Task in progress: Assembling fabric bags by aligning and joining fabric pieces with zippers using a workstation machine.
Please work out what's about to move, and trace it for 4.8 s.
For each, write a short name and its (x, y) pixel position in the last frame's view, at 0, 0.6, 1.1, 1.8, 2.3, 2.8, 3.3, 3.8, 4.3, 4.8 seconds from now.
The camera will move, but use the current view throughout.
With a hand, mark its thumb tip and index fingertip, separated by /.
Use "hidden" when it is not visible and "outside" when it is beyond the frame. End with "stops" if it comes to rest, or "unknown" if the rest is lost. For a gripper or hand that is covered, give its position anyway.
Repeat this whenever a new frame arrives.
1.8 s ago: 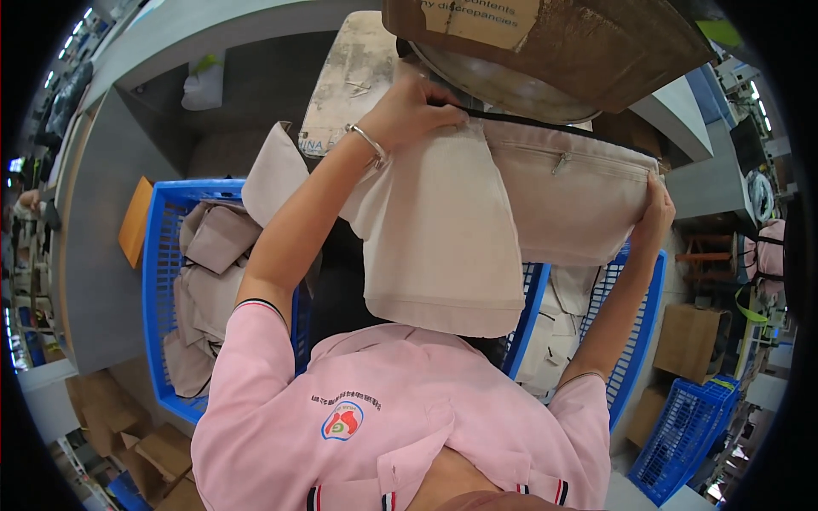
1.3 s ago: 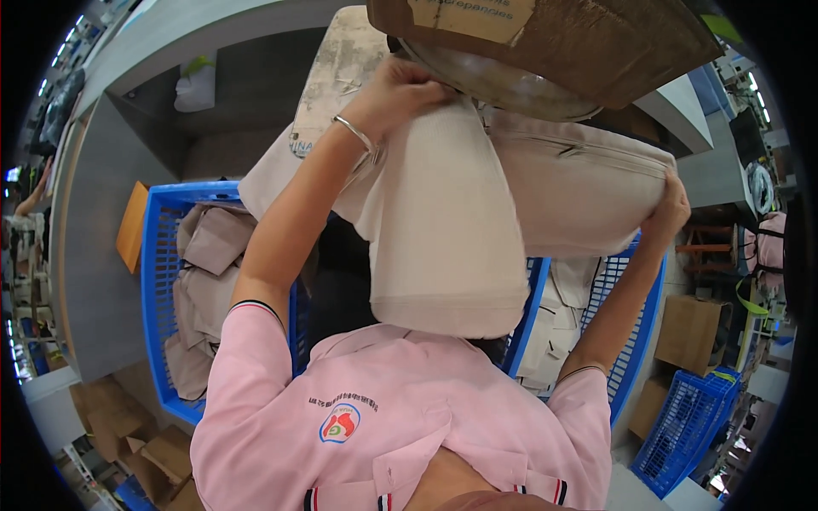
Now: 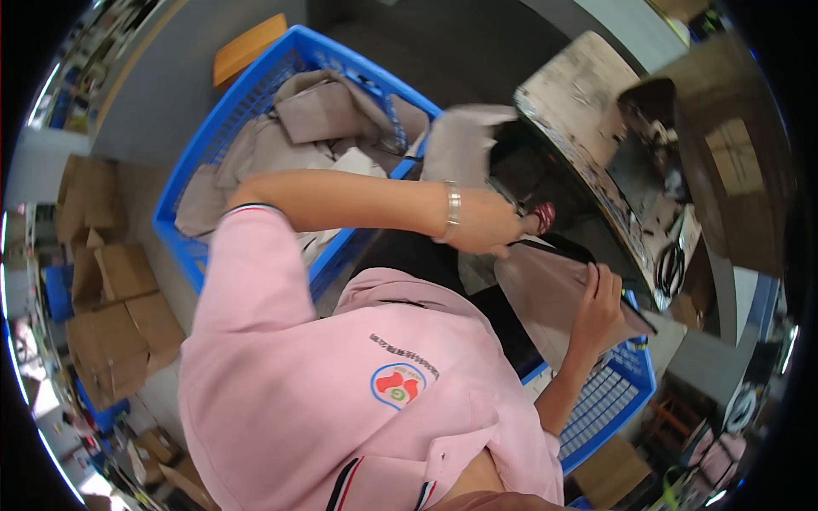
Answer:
beige zippered fabric pouch: (560, 296) (623, 311) (636, 276) (648, 338) hidden hidden hidden hidden hidden hidden
beige zippered fabric pouch: (460, 153) (499, 249) (537, 217) (542, 220) (560, 296) (592, 325) (644, 301) (657, 293) (626, 370) hidden
beige zippered fabric pouch: hidden (395, 230) (429, 235) (435, 234) (431, 209) (454, 250) (540, 219) (559, 212) (566, 247) (571, 304)
left hand: (498, 259)/(489, 235) (582, 243)/(573, 237) (635, 190)/(624, 182) (633, 169)/(630, 165) (614, 257)/(619, 247) (535, 234)/(532, 230) (637, 190)/(632, 185) (645, 170)/(646, 170) (632, 217)/(630, 212) (542, 256)/(540, 251)
right hand: (594, 270)/(601, 269) (662, 287)/(668, 290) (687, 259)/(689, 259) (700, 331)/(705, 333) (610, 299)/(605, 305) (656, 347)/(648, 350) (695, 334)/(692, 326) (706, 327)/(705, 319) (667, 383)/(680, 386) (629, 335)/(622, 342)

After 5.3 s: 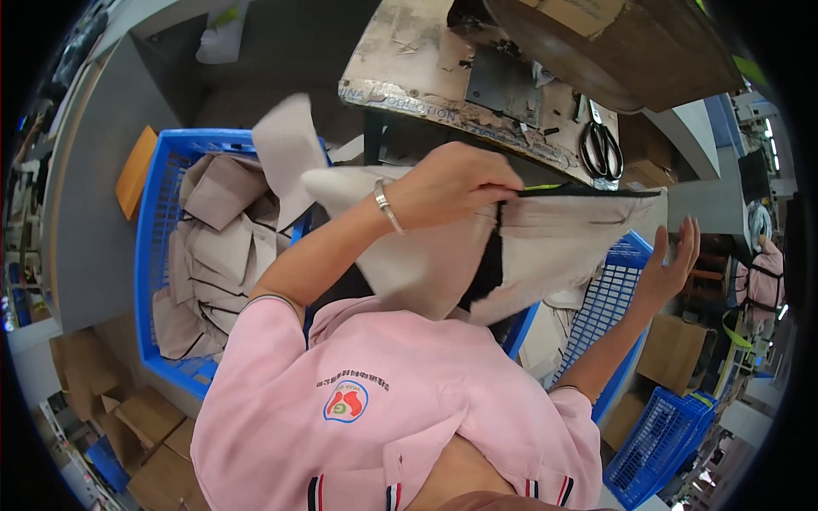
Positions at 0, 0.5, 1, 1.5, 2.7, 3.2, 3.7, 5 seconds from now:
beige zippered fabric pouch: (562, 245) (561, 203) (562, 173) (607, 191) hidden hidden hidden hidden
beige zippered fabric pouch: (422, 255) (451, 221) (456, 178) (454, 188) (511, 234) (559, 194) (571, 174) hidden
beige zippered fabric pouch: (289, 151) (326, 126) (324, 100) (318, 116) (308, 251) (421, 222) (448, 172) (527, 226)
beige zippered fabric pouch: hidden hidden hidden hidden hidden (303, 263) (318, 256) (356, 248)
left hand: (500, 197)/(505, 186) (515, 153)/(508, 146) (502, 93)/(502, 88) (483, 114)/(475, 111) (389, 256)/(377, 238) (477, 163)/(465, 162) (503, 97)/(498, 90) (512, 172)/(502, 164)
right hand: (657, 221)/(673, 207) (558, 150)/(561, 142) (540, 102)/(540, 95) (646, 166)/(649, 163) (514, 181)/(525, 188) (605, 157)/(611, 156) (611, 127)/(613, 130) (501, 187)/(502, 172)

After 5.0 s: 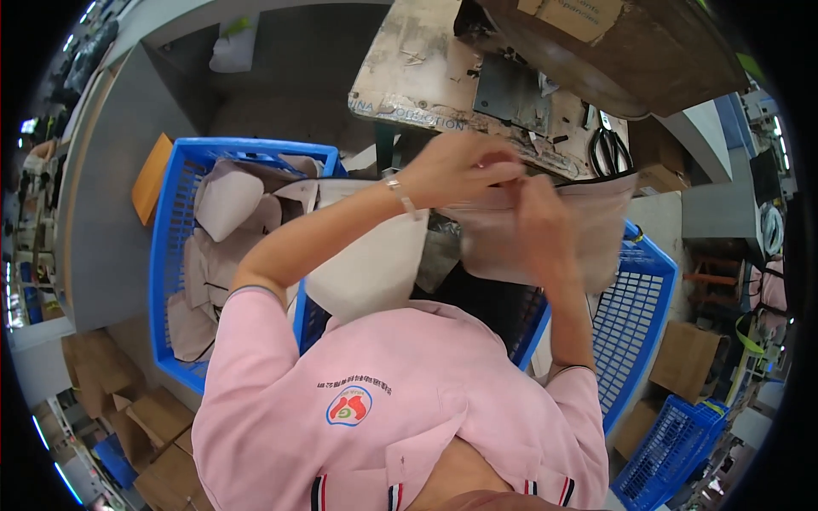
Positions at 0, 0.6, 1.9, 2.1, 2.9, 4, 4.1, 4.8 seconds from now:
beige zippered fabric pouch: (537, 236) (584, 186) (616, 355) (604, 355) hidden hidden hidden hidden
beige zippered fabric pouch: (368, 255) (489, 196) (546, 234) (553, 260) (586, 189) (594, 285) (549, 316) hidden
beige zippered fabric pouch: hidden (347, 251) (418, 268) (430, 280) (477, 216) (484, 207) (491, 221) (487, 258)
beige zippered fabric pouch: hidden hidden hidden hidden (307, 147) (298, 145) (291, 157) (276, 224)
left hand: (522, 182)/(514, 173) (518, 129)/(506, 115) (535, 182)/(529, 172) (560, 225)/(561, 214) (511, 131)/(500, 120) (525, 162)/(516, 149) (533, 184)/(526, 174) (375, 269)/(362, 264)
right hand: (514, 197)/(514, 182) (613, 133)/(617, 138) (548, 247)/(551, 232) (483, 232)/(478, 209) (617, 139)/(621, 147) (662, 212)/(670, 202) (590, 218)/(600, 196) (560, 234)/(559, 247)

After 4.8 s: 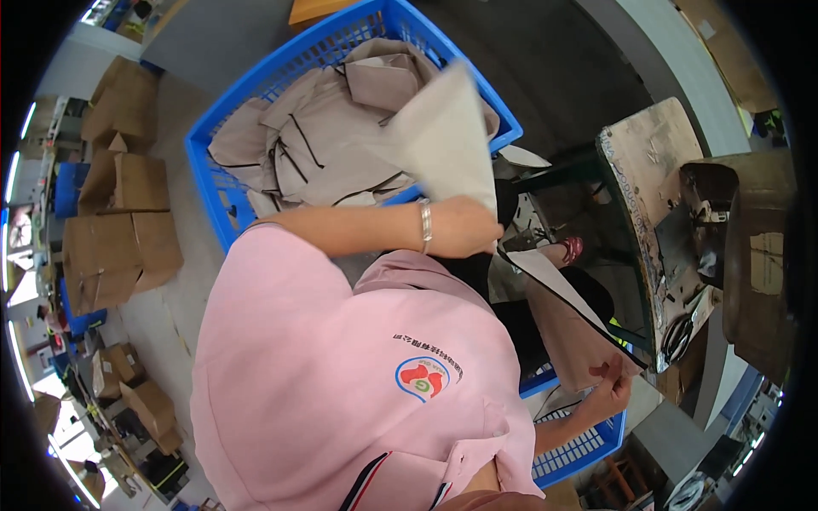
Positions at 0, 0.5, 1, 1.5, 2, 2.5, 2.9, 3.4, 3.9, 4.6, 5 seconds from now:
beige zippered fabric pouch: (573, 326) (593, 376) (588, 362) (634, 339) (632, 338) (645, 368) hidden hidden hidden hidden hidden
beige zippered fabric pouch: (447, 141) (432, 240) (543, 290) (586, 273) (594, 271) (612, 288) (548, 316) (584, 361) (601, 379) (663, 354) (666, 341)
beige zippered fabric pouch: hidden hidden (560, 161) (570, 146) (569, 142) (566, 142) (543, 151) (540, 178) (522, 244) (552, 269) (581, 263)
left hand: (488, 253)/(481, 239) (531, 289)/(536, 282) (628, 330)/(631, 326) (673, 261)/(669, 252) (680, 253)/(675, 253) (685, 235)/(681, 229) (657, 326)/(658, 316) (633, 324)/(621, 318) (564, 291)/(543, 265) (640, 306)/(623, 315) (674, 262)/(665, 257)
right hand: (622, 355)/(609, 362) (639, 408)/(633, 412) (629, 340)/(634, 336) (674, 289)/(681, 290) (683, 279)/(691, 273) (693, 349)/(700, 346) (576, 319)/(587, 294) (571, 261)/(586, 257) (612, 300)/(615, 315) (669, 309)/(675, 322) (690, 294)/(692, 295)

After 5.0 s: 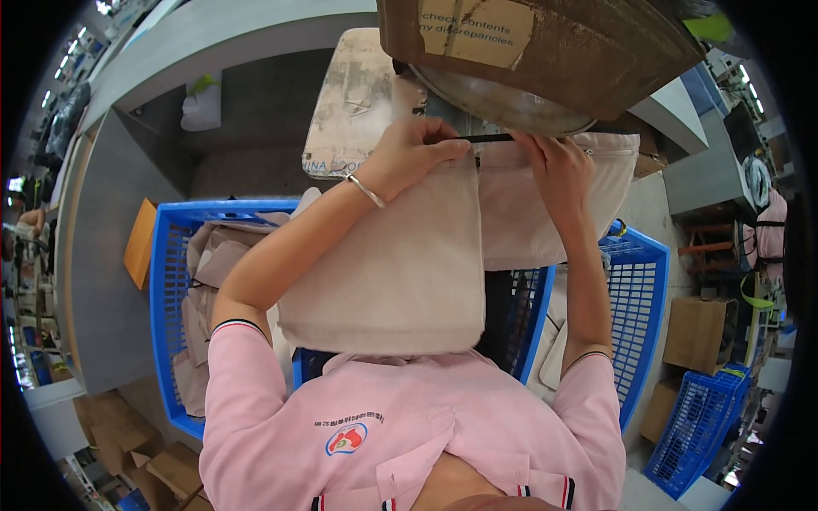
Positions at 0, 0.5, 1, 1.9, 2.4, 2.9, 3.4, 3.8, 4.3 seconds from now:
beige zippered fabric pouch: (550, 202) (546, 200) (562, 327) hidden hidden hidden hidden hidden hidden
beige zippered fabric pouch: (396, 262) (404, 237) (439, 277) (567, 281) (511, 273) (545, 213) (542, 185) (538, 181) (608, 291)
beige zippered fabric pouch: hidden hidden (297, 251) (400, 287) (424, 318) (422, 244) (420, 219) (421, 216) (438, 196)
left hand: (467, 148)/(460, 152) (467, 122)/(469, 123) (501, 175)/(497, 170) (440, 324)/(458, 305) (464, 306)/(476, 290) (474, 195)/(472, 181) (453, 129)/(444, 138) (451, 120)/(440, 135) (464, 154)/(455, 159)
right hand: (522, 138)/(527, 134) (536, 140)/(543, 139) (576, 217)/(579, 202) (618, 307)/(610, 300) (490, 330)/(519, 293) (560, 205)/(550, 192) (531, 143)/(531, 138) (537, 141)/(536, 132) (635, 203)/(638, 196)

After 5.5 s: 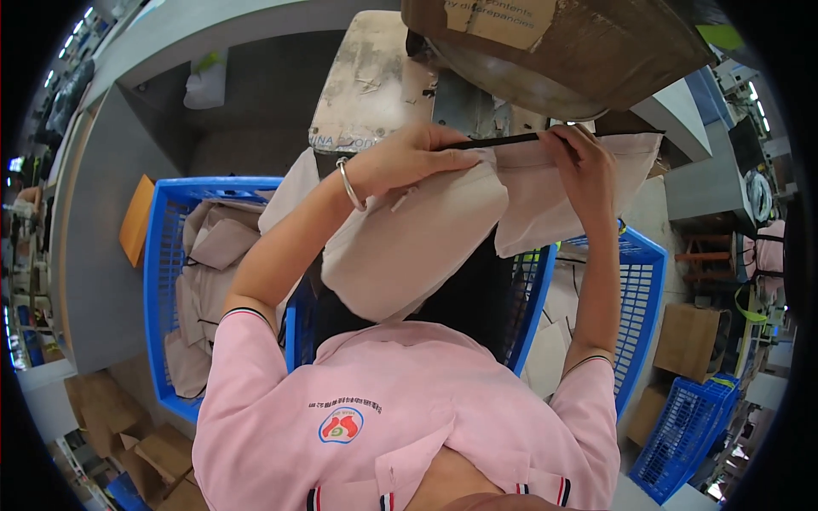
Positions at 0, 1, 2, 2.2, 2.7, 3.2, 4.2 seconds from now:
beige zippered fabric pouch: (562, 192) (627, 209) hidden hidden hidden hidden hidden
beige zippered fabric pouch: (412, 236) (421, 212) (531, 240) (549, 218) (548, 194) (549, 185) (565, 302)
beige zippered fabric pouch: (291, 192) (296, 251) (376, 196) (413, 252) (396, 214) (403, 206) (449, 230)
beige zippered fabric pouch: hidden hidden (288, 257) (292, 226) (294, 167) (298, 160) (288, 199)
left hand: (472, 167)/(479, 161) (447, 121)/(446, 117) (435, 221)/(466, 180) (446, 209)/(476, 191) (471, 125)/(468, 121) (475, 111)/(478, 110) (514, 154)/(503, 139)
right hand: (548, 140)/(551, 137) (642, 159)/(645, 158) (556, 206)/(565, 193) (582, 179)/(588, 170) (573, 134)/(576, 129) (582, 133)/(584, 127) (588, 212)/(586, 189)

